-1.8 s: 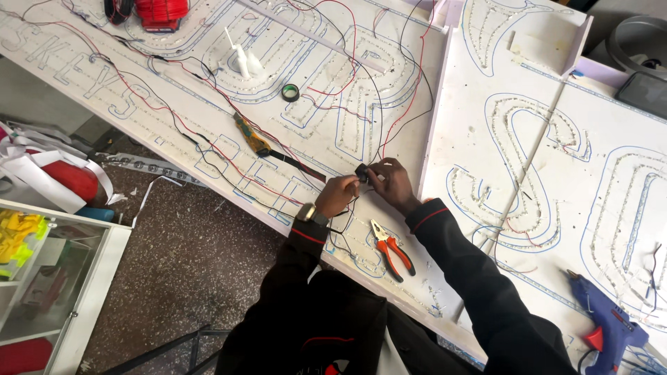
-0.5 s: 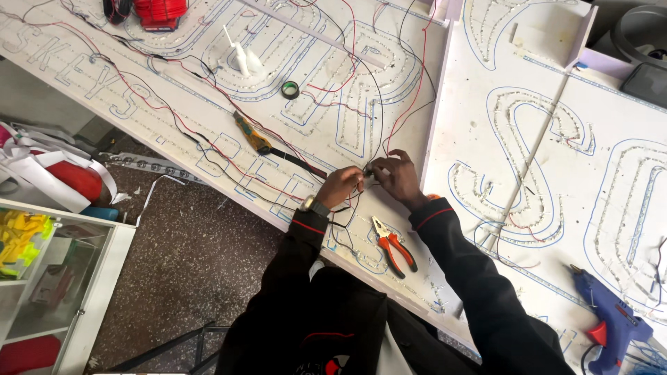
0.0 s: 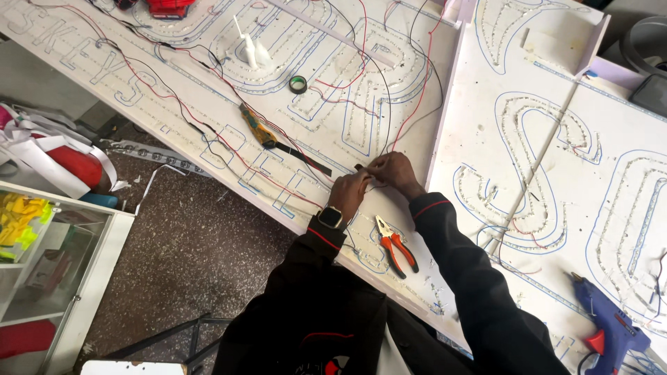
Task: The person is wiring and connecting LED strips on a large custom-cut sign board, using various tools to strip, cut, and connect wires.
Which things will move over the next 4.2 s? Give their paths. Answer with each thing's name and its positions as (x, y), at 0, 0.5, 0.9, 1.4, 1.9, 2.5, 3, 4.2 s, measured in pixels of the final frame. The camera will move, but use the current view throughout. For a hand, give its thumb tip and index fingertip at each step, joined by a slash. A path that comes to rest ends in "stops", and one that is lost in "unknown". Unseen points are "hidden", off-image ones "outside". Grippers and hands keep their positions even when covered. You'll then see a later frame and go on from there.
strip of black electrical tape: (362, 169) (366, 176) (372, 170) (370, 173) (366, 176) (370, 173) stops
left hand: (372, 183)/(370, 178) (355, 173)/(361, 175) (361, 174)/(368, 175) (367, 181)/(365, 176) (359, 171)/(364, 171) (364, 182)/(366, 178) (366, 185)/(370, 180) (371, 181)/(368, 182)
right hand: (370, 167)/(369, 168) (371, 176)/(370, 168) (374, 171)/(373, 169) (371, 169)/(374, 171) (376, 177)/(371, 169) (369, 170)/(373, 176) (375, 171)/(374, 168) (376, 178)/(379, 177)

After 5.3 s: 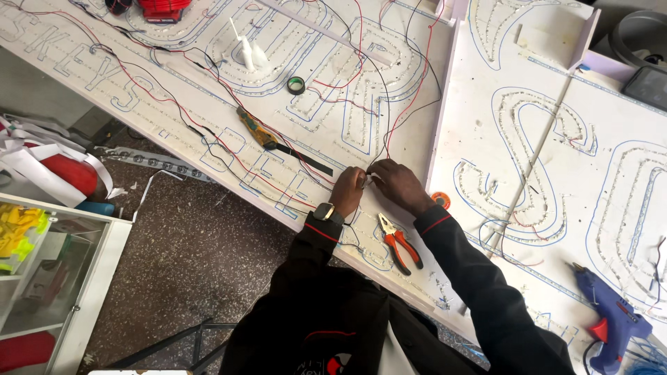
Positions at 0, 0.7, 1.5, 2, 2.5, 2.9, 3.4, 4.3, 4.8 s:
yellow utility knife: (255, 128) (255, 128) (255, 128) (255, 128) (239, 131) (215, 135) stops
strip of black electrical tape: (290, 151) (290, 151) (290, 151) (290, 151) (290, 151) (290, 151) (277, 147) (375, 178) (381, 175)
left hand: (361, 179)/(364, 180) (366, 184)/(366, 183) (329, 291)/(334, 290) (343, 274)/(341, 274) (262, 155)/(264, 150) (254, 145)/(255, 137) (258, 138)/(258, 135) (366, 161)/(365, 149) (364, 197)/(359, 193)
right hand: (379, 183)/(375, 177) (376, 181)/(376, 181) (388, 307)/(381, 301) (366, 312)/(365, 286) (307, 215)/(316, 208) (288, 223)/(292, 218) (288, 224)/(293, 220) (382, 183)/(379, 184) (386, 169)/(376, 180)

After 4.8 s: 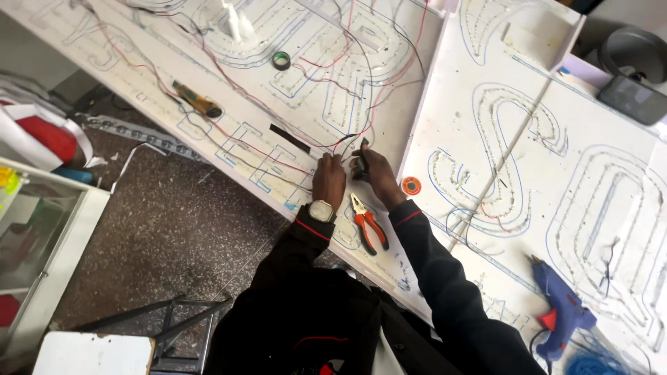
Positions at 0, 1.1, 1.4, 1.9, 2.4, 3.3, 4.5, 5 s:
strip of black electrical tape: (363, 154) (356, 186) (357, 186) (349, 174) (347, 172) (358, 171) (348, 178) (346, 173)
thin red and black wires: (341, 156) (343, 166) (342, 167) (343, 168) (340, 165) (346, 164) (342, 170) (338, 176)
left hand: (344, 175)/(339, 169) (344, 171)/(341, 170) (342, 171)/(341, 163) (343, 170)/(344, 168) (337, 170)/(343, 168) (341, 172)/(348, 172) (337, 179)/(343, 180) (341, 189)/(340, 186)
right hand: (367, 147)/(357, 158) (354, 170)/(351, 169) (352, 173)/(350, 170) (357, 177)/(354, 175) (359, 170)/(355, 155) (355, 162)/(354, 161) (352, 181)/(350, 176) (348, 162)/(346, 159)

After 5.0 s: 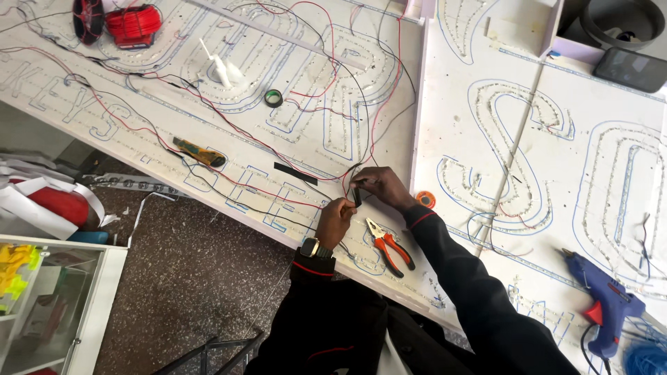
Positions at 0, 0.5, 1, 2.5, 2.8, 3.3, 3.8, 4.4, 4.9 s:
left hand: (354, 212)/(353, 209) (359, 208)/(360, 204) (345, 200)/(353, 200) (349, 203)/(358, 202) (357, 209)/(360, 208) (366, 206)/(365, 204) (347, 199)/(354, 195) (367, 204)/(361, 192) (347, 197)/(354, 195)
right hand: (358, 187)/(355, 184) (354, 184)/(352, 182) (361, 196)/(357, 194) (362, 204)/(359, 202) (370, 192)/(366, 190) (361, 191)/(363, 186) (362, 205)/(360, 198) (363, 189)/(364, 187) (368, 201)/(361, 191)

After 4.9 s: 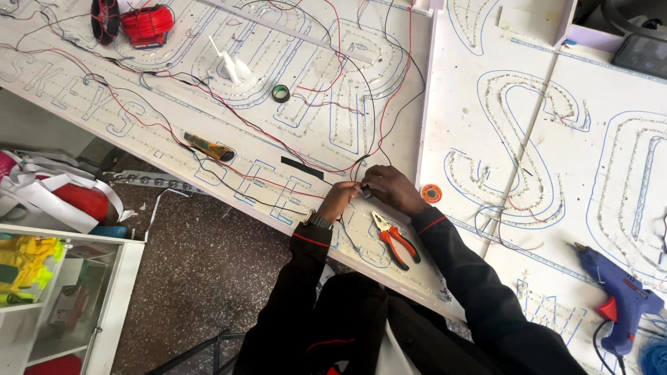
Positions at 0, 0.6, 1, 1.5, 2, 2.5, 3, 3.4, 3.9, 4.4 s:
strip of black electrical tape: (366, 192) (367, 191) (368, 194) (371, 193) (374, 191) (367, 194) (370, 197) (370, 198) (299, 159) hidden
thin red and black wires: (361, 185) (362, 189) (363, 190) (368, 193) (370, 190) (364, 192) (367, 195) (369, 195) (295, 150) (295, 150)
left hand: (354, 191)/(361, 188) (375, 201)/(366, 193) (364, 196)/(367, 195) (366, 200)/(369, 197) (373, 197)/(372, 195) (363, 195)/(365, 198) (368, 194)/(364, 197) (370, 199)/(368, 199) (224, 195)/(232, 191) (160, 193)/(169, 192)
right hand: (374, 193)/(366, 183) (369, 185)/(371, 184) (377, 180)/(370, 173) (371, 190)/(374, 188) (376, 189)/(375, 185) (376, 203)/(371, 196) (370, 201)/(374, 202) (374, 204)/(375, 201) (281, 185)/(282, 177) (173, 61)/(193, 47)

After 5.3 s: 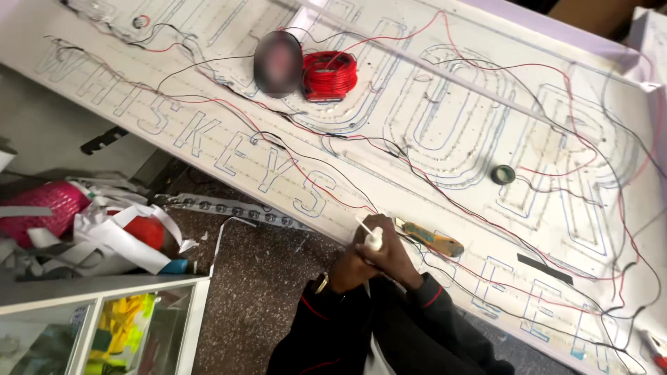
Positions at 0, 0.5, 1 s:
white glue bottles with long nozzle: (373, 240) (339, 239) (304, 221)
left hand: (385, 261)/(373, 225) (330, 261)/(330, 235) (269, 210)/(265, 196)
right hand: (359, 249)/(369, 231) (437, 206)/(447, 200) unknown

